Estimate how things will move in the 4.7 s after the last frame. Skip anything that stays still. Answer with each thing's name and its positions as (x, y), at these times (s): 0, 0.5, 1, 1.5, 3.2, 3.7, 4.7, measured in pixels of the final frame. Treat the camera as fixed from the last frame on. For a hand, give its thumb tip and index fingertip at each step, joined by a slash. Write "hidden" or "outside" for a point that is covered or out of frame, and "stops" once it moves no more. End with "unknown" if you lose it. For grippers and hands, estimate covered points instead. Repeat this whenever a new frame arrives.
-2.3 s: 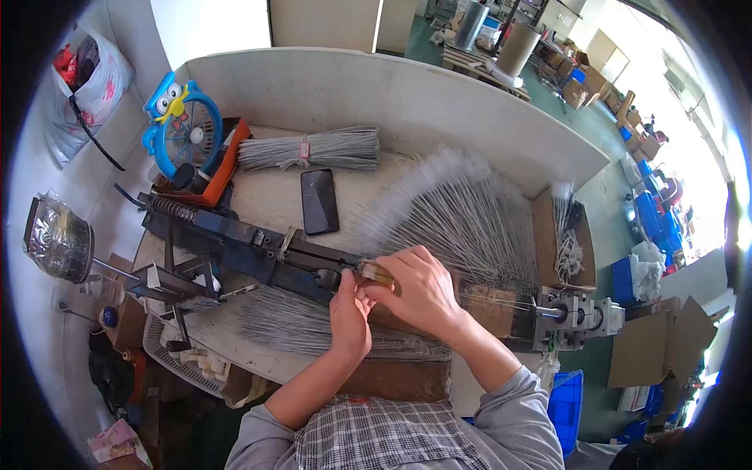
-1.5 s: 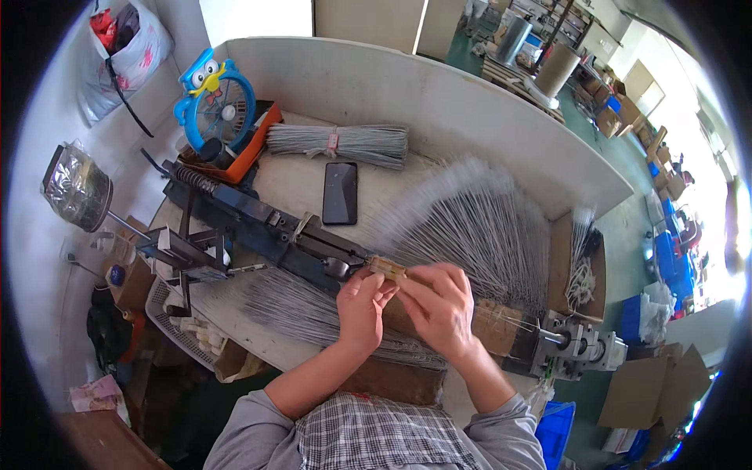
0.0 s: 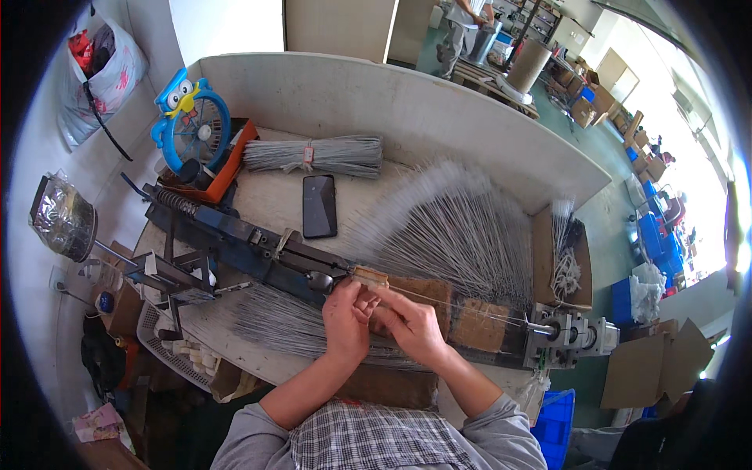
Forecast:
brass bristle clip: (370, 277) (367, 277) (372, 271) (354, 279) (364, 288) stops
blue clamp lever handle: hidden hidden hidden hidden (344, 312) (311, 293) (311, 293)
wire brush stem: hidden hidden hidden hidden (425, 333) (426, 308) (498, 301)
left hand: (354, 282)/(365, 276) (366, 287)/(367, 276) (356, 287)/(363, 280) (316, 275)/(351, 270) (304, 302)/(312, 296) (316, 301)/(337, 315) (487, 282)/(497, 278)
right hand: (378, 309)/(373, 286) (377, 303)/(378, 277) (379, 301)/(379, 273) (401, 310)/(401, 298) (474, 351)/(476, 343) (475, 292)/(470, 283) (526, 305)/(527, 298)

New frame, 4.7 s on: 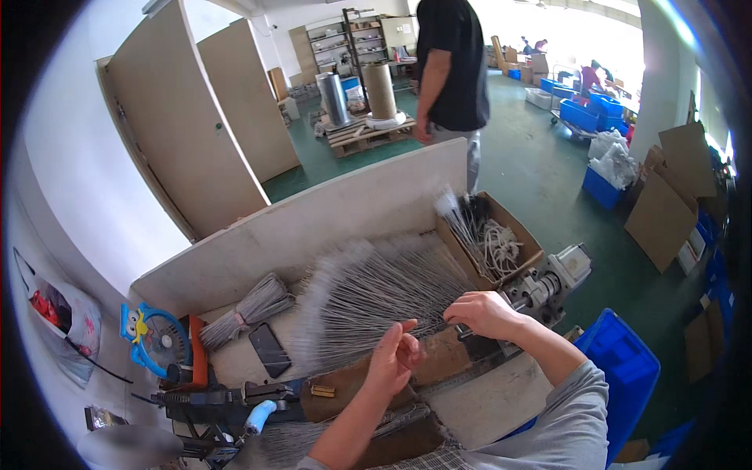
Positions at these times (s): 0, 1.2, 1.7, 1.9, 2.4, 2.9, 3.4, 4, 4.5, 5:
brass bristle clip: (323, 391) (323, 391) (323, 391) (323, 391) (338, 399) (345, 407) (355, 373) (328, 378) (311, 380) (310, 385)
blue clamp lever handle: (260, 416) (263, 417) (304, 413) stops
wire brush stem: (432, 330) (379, 368) (369, 369) stops
white bristle tuft: hidden hidden hidden hidden hidden (265, 430) (322, 382) (293, 387) (284, 390) (293, 389)
left hand: (397, 330)/(413, 316) (281, 419)/(301, 422) (325, 406)/(327, 409) (326, 405)/(327, 404) (264, 433)/(269, 432) (281, 434)/(285, 433) (340, 383)/(347, 379) (312, 390)/(319, 387) (304, 386)/(326, 388) (302, 393)/(310, 386)
right hand: (454, 317)/(450, 311) (313, 389)/(311, 383) (311, 392)/(306, 384) (342, 406)/(333, 399) (347, 399)/(345, 390) (355, 400)/(344, 393) (368, 373)/(360, 363) (343, 376)/(337, 368) (323, 379)/(324, 373) (318, 391)/(309, 376)

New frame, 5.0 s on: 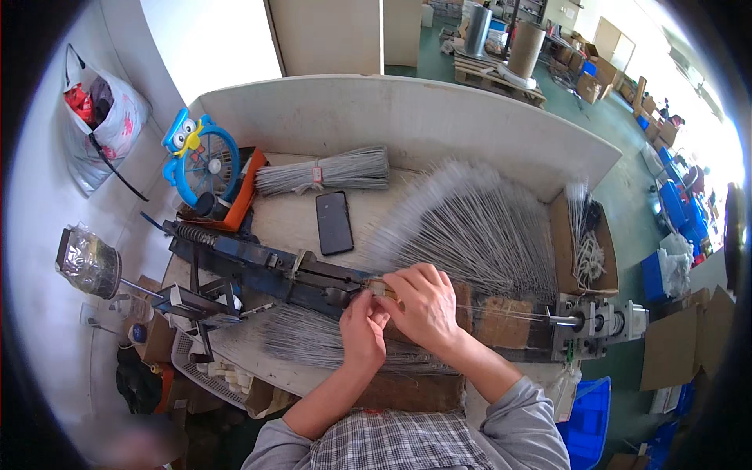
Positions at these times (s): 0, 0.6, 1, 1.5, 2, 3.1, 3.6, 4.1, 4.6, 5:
blue clamp lever handle: (362, 319) (362, 319) (362, 319) (362, 319) (362, 319) (362, 319) (362, 319) (362, 319) (334, 310) (321, 308)
wire brush stem: (470, 308) (470, 308) (470, 308) (470, 308) (470, 308) (470, 308) (470, 308) (470, 308) (470, 308) (457, 294)
white bristle tuft: (376, 289) (370, 294) hidden hidden hidden (401, 294) (401, 294) (401, 294) (401, 294) hidden
left hand: (362, 292)/(374, 288) (379, 293)/(382, 287) (372, 294)/(386, 293) (382, 296)/(385, 288) (382, 294)/(385, 290) (349, 327)/(353, 314) (173, 336)/(185, 338) (261, 331)/(271, 326) (325, 295)/(353, 309) (437, 305)/(436, 301)
right hand: (387, 299)/(389, 280) (401, 311)/(397, 300) (394, 319)/(388, 297) (399, 315)/(398, 290) (399, 314)/(397, 288) (415, 376)/(421, 367) (435, 366)/(439, 359) (435, 370)/(439, 368) (470, 359)/(467, 349) (464, 357)/(463, 352)

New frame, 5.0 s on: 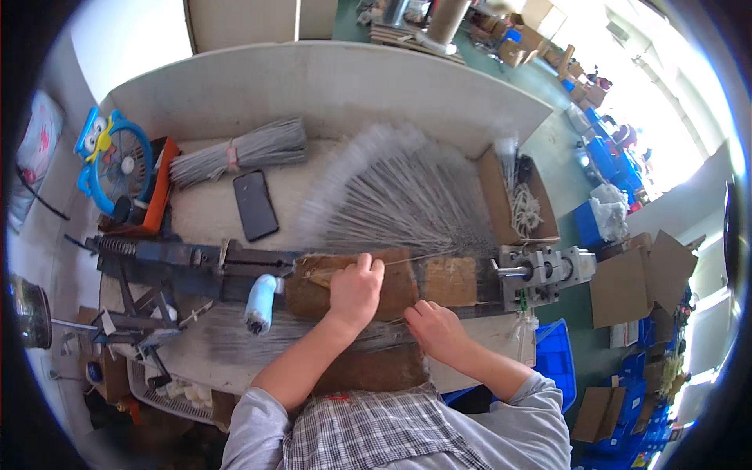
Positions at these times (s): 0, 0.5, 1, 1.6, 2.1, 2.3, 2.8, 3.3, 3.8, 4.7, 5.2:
brass bristle clip: (320, 278) (320, 278) (320, 278) (320, 278) (317, 291) (338, 296) (340, 305) (382, 265) (320, 251) (321, 266) (317, 266)
blue clamp lever handle: (260, 303) (260, 303) (260, 303) (307, 307) (295, 305) (302, 307) stops
wire brush stem: hidden (447, 239) (430, 270) (414, 273) (407, 275) stops
white bristle tuft: hidden hidden hidden hidden hidden hidden (225, 314) (346, 269) (306, 263) (318, 267) hidden
left hand: (378, 276)/(375, 272) (406, 303)/(420, 290) (298, 312)/(306, 307) (307, 295)/(305, 306) (308, 308)/(297, 303) (237, 311)/(238, 311) (223, 319)/(229, 319) (348, 277)/(354, 276) (312, 272)/(319, 275) (309, 275)/(317, 269) (318, 275)/(319, 268)
right hand: (417, 325)/(414, 320) (486, 266)/(484, 260) (330, 273)/(329, 265) (319, 278)/(317, 269) (328, 293)/(329, 282) (342, 302)/(343, 291) (356, 300)/(346, 286) (392, 273)/(389, 259) (335, 259)/(334, 249) (330, 278)/(327, 255) (342, 280)/(333, 266)

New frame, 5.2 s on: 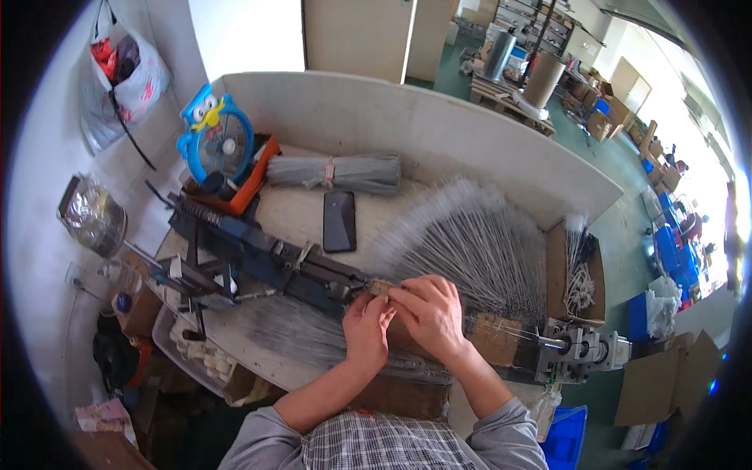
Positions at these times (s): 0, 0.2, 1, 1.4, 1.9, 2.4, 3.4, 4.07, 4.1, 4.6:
blue clamp lever handle: (356, 318) (356, 318) (356, 318) (356, 318) (356, 318) (356, 318) (356, 318) (368, 326) (369, 324) (289, 289)
left hand: (380, 296)/(383, 290) (377, 295)/(384, 291) (387, 298)/(385, 291) (382, 296)/(384, 292) (378, 296)/(385, 291) (345, 290)/(375, 287) (159, 310)/(170, 321) (367, 325)/(372, 321) (375, 324)/(379, 322) (343, 336)/(362, 356)
right hand: (400, 306)/(397, 291) (395, 321)/(392, 306) (391, 317)/(401, 288) (389, 318)/(396, 285) (390, 320)/(389, 301) (418, 314)/(419, 303) (461, 366)/(459, 360) (461, 375)/(460, 371) (461, 372)/(461, 368) (532, 350)/(530, 342)

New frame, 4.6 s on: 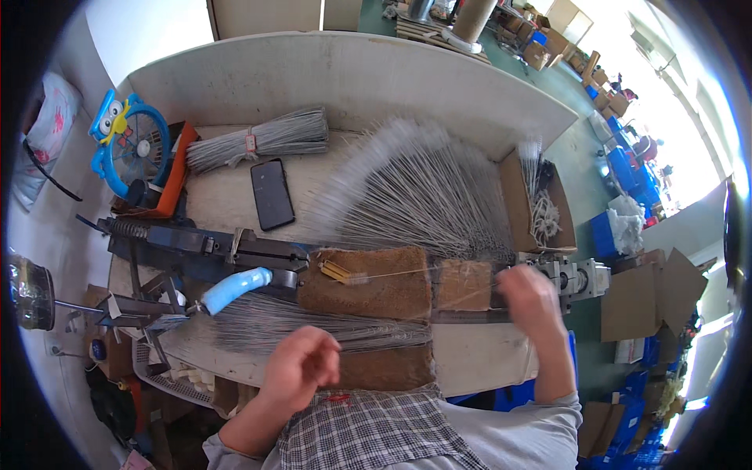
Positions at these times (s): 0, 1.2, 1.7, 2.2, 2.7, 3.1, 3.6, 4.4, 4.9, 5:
brass bristle clip: (336, 271) (336, 271) (336, 271) (332, 272) (348, 289) (357, 296) (394, 263) (336, 254) (332, 261) (335, 261)
blue clamp lever handle: (234, 289) (277, 301) (321, 302) (310, 295) (308, 300) (308, 300) (308, 300) hidden hidden hidden
wire brush stem: (417, 270) (452, 275) (425, 277) stops
white bristle tuft: hidden hidden hidden hidden hidden (205, 301) (361, 266) (331, 260) stops
left hand: (304, 324)/(330, 341) (289, 292)/(310, 301) (330, 295)/(317, 309) (334, 297)/(322, 293) (201, 306)/(213, 307) (204, 306)/(210, 306) (359, 274)/(365, 273) (330, 266)/(338, 274) (310, 267)/(328, 262) (316, 270)/(326, 265)
right hand: (510, 294)/(507, 286) (353, 275)/(353, 266) (326, 267)/(327, 258) (348, 296)/(343, 282) (353, 295)/(354, 283) (366, 298)/(358, 284) (405, 269)/(402, 257) (350, 259)/(351, 251) (337, 278)/(339, 251) (343, 273)/(344, 249)

